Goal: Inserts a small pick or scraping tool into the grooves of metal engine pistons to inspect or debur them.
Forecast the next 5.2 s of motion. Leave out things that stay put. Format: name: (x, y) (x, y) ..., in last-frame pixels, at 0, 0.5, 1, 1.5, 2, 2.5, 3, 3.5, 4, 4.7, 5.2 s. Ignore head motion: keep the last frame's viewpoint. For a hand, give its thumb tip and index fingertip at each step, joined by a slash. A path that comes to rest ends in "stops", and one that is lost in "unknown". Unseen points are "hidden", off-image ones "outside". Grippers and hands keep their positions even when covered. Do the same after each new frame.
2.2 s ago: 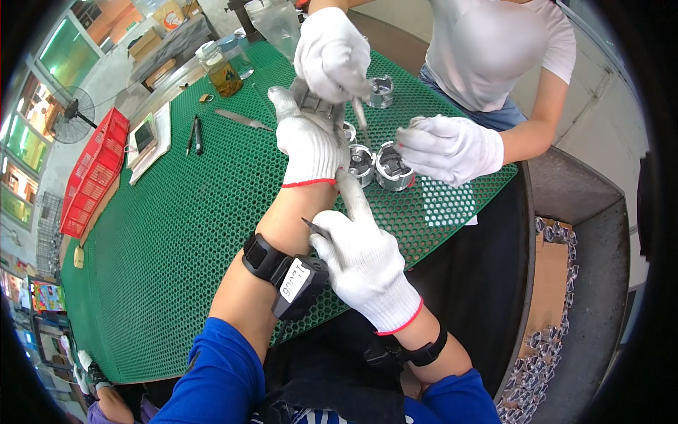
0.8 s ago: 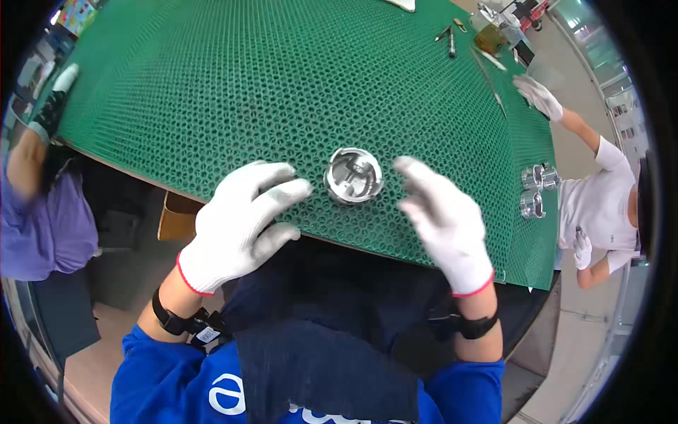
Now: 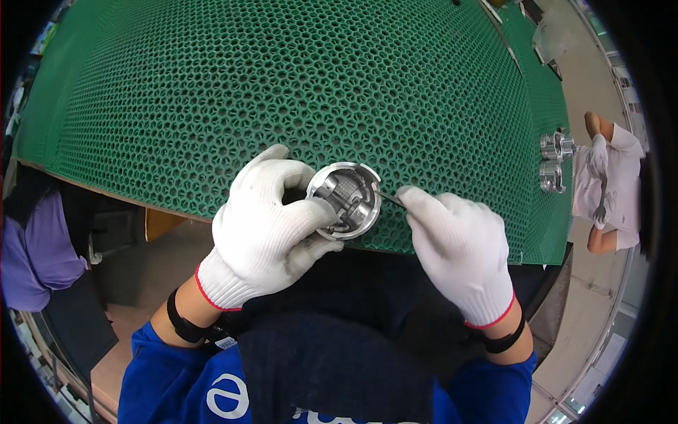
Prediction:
thin metal scraping tool: (392, 198) (407, 207) (422, 217) hidden hidden hidden hidden hidden hidden (480, 166) (386, 192)
silver engine piston: (344, 200) (342, 195) (349, 188) (360, 182) (349, 182) (131, 49) (92, 72) (92, 72) (92, 72) hidden hidden
silver engine piston: (552, 177) (552, 177) (552, 177) (552, 177) (552, 177) (552, 177) (536, 171) (456, 160) (374, 134) (309, 192) (340, 201)
silver engine piston: (551, 147) (551, 147) (551, 147) (551, 147) (551, 147) (551, 147) (546, 144) (436, 106) (315, 83) stops
left hand: (334, 246)/(328, 219) (333, 247)/(333, 205) (336, 235)/(335, 203) (342, 230)/(347, 204) (308, 283)/(321, 218) (131, 71)/(130, 47) (246, 167)/(242, 131) (290, 164)/(281, 128) (316, 176)/(315, 114) (290, 225)/(292, 202) (322, 240)/(322, 214)
right hand: (415, 219)/(408, 205) (401, 260)/(369, 241) (438, 229)/(428, 207) (329, 311)/(324, 299) (561, 401)/(564, 379) (572, 321)/(593, 299) (544, 171)/(542, 144) (472, 137)/(452, 121) (456, 167)/(448, 115) (488, 183)/(461, 154) (409, 215)/(401, 196)

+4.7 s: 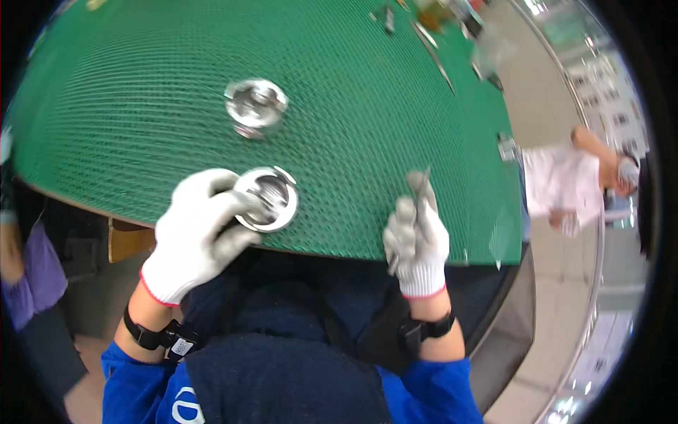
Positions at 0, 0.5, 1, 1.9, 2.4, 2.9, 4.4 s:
thin metal scraping tool: (425, 182) (337, 206) (329, 214) (313, 231) (388, 220) (386, 222) hidden
silver engine piston: (266, 199) (290, 207) (295, 209) (298, 184) (122, 80) stops
silver engine piston: (255, 107) (255, 107) (255, 107) (255, 107) (255, 107) (275, 195) (274, 191)
left hand: (251, 232)/(253, 210) (279, 247)/(278, 222) (274, 253)/(286, 213) (284, 224)/(285, 204) (129, 101)/(120, 57) (269, 239)/(272, 204) (255, 237)/(268, 205)
right hand: (431, 196)/(409, 175) (355, 224)/(346, 207) (375, 245)/(348, 225) (322, 248)/(309, 220) (386, 234)/(367, 212) (382, 236)/(365, 216) (399, 230)/(381, 209)

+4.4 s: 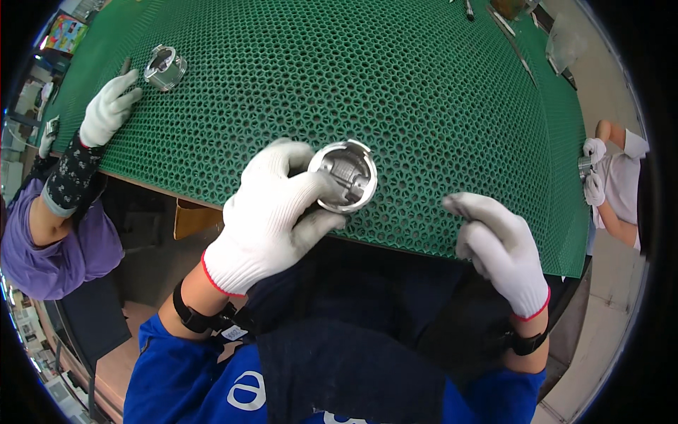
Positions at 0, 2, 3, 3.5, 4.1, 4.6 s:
silver engine piston: (343, 177) (168, 91) (137, 88) (137, 88) hidden hidden
left hand: (321, 226)/(337, 192) (176, 119)/(165, 80) (162, 109)/(152, 96) (244, 132)/(232, 110) (209, 143)/(211, 115) (351, 177)/(385, 152)

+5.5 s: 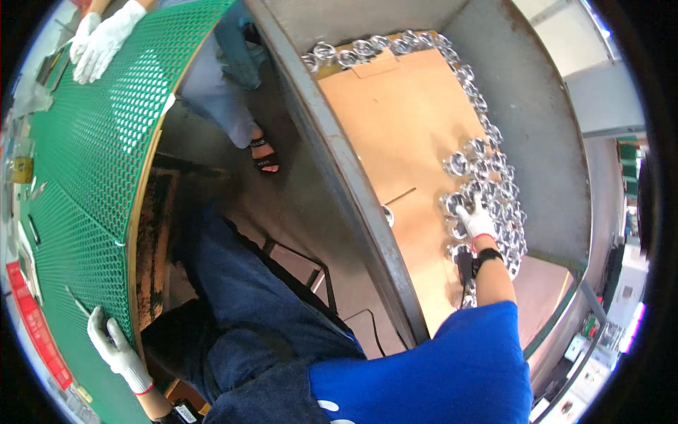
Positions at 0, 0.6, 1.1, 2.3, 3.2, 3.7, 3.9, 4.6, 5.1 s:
thin metal scraping tool: (80, 305) (80, 305) (80, 305) (87, 298) (124, 382) (148, 394) (146, 404) hidden hidden
silver engine piston: hidden hidden hidden (109, 368) (140, 385) (139, 387) (138, 388) (133, 383) (127, 385)
left hand: (106, 322)/(95, 309) (123, 317)/(109, 307) (142, 349)/(123, 341) (132, 382)/(105, 374) (165, 394)/(150, 392) (160, 395)/(152, 391) (160, 396)/(148, 390) (155, 389)/(143, 387) (145, 394)/(134, 396)
right hand: (457, 208)/(477, 192) (462, 207)/(463, 197) (547, 125)/(542, 91) (97, 274)/(83, 270) (132, 369)/(126, 373) (154, 388)/(153, 385) (146, 402)/(158, 401) (136, 370)/(130, 369) (140, 390)/(141, 386)

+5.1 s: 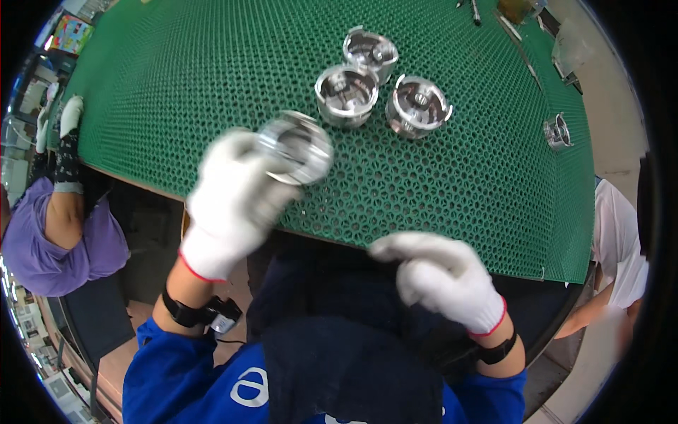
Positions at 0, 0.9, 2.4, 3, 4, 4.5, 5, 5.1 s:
thin metal scraping tool: hidden (395, 212) (352, 241) (541, 180) (435, 171) (468, 186) (383, 194) (371, 219)
silver engine piston: (295, 148) (151, 86) stops
silver engine piston: (346, 95) (346, 210) (337, 200) (173, 97) (178, 94) stops
silver engine piston: (418, 107) (418, 107) (418, 107) (418, 107) (413, 107) (360, 161) (332, 197) (335, 199)
left hand: (277, 185)/(269, 163) (336, 258)/(334, 224) (331, 241)/(324, 214) (168, 118)/(162, 99) (348, 121)/(386, 93) (355, 200)/(352, 173) (325, 231)/(324, 211) (332, 233)/(330, 214)
right hand: (408, 267)/(378, 241) (414, 230)/(402, 206) (359, 259)/(344, 229) (567, 157)/(565, 142) (445, 196)/(423, 176) (473, 204)/(453, 182) (403, 215)/(398, 199) (391, 242)/(386, 221)

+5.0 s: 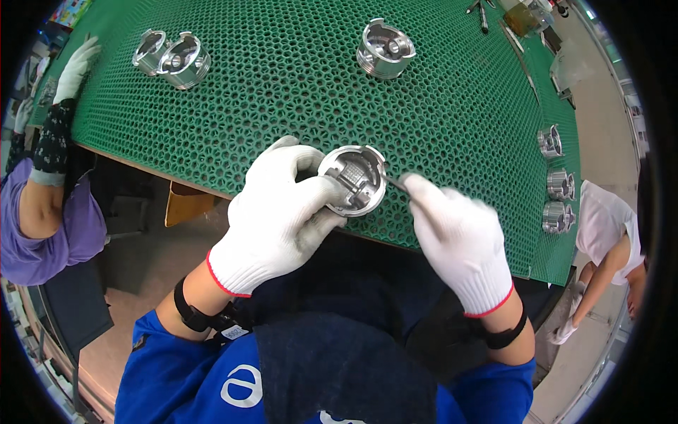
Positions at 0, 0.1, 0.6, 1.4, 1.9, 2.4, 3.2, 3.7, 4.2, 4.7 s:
thin metal scraping tool: (396, 184) (381, 208) (459, 208) (541, 201) (559, 200) hidden hidden hidden hidden (409, 203)
silver engine piston: (353, 181) (356, 183) (371, 166) (248, 103) (161, 73) stops
bunch of four silver pistons: (559, 201) (559, 201) (559, 201) (559, 201) (554, 204) (547, 214) (447, 96) stops
silver engine piston: (550, 142) (550, 142) (550, 142) (550, 142) (550, 142) (550, 142) (547, 145) (461, 187) (387, 170) (372, 205)
left hand: (335, 217)/(340, 196) (343, 220)/(346, 199) (357, 218)/(358, 159) (227, 139)/(226, 115) (225, 133)/(218, 81) (268, 154)/(271, 118) (254, 155)/(261, 125) (135, 99)/(182, 66) (338, 190)/(371, 157) (347, 247)/(358, 218)
right hand: (415, 207)/(411, 190) (400, 232)/(397, 212) (470, 225)/(440, 206) (490, 199)/(493, 168) (556, 215)/(556, 189) (551, 224)/(555, 204) (544, 159)/(549, 152) (467, 217)/(473, 203) (459, 234)/(451, 201) (430, 219)/(426, 209)

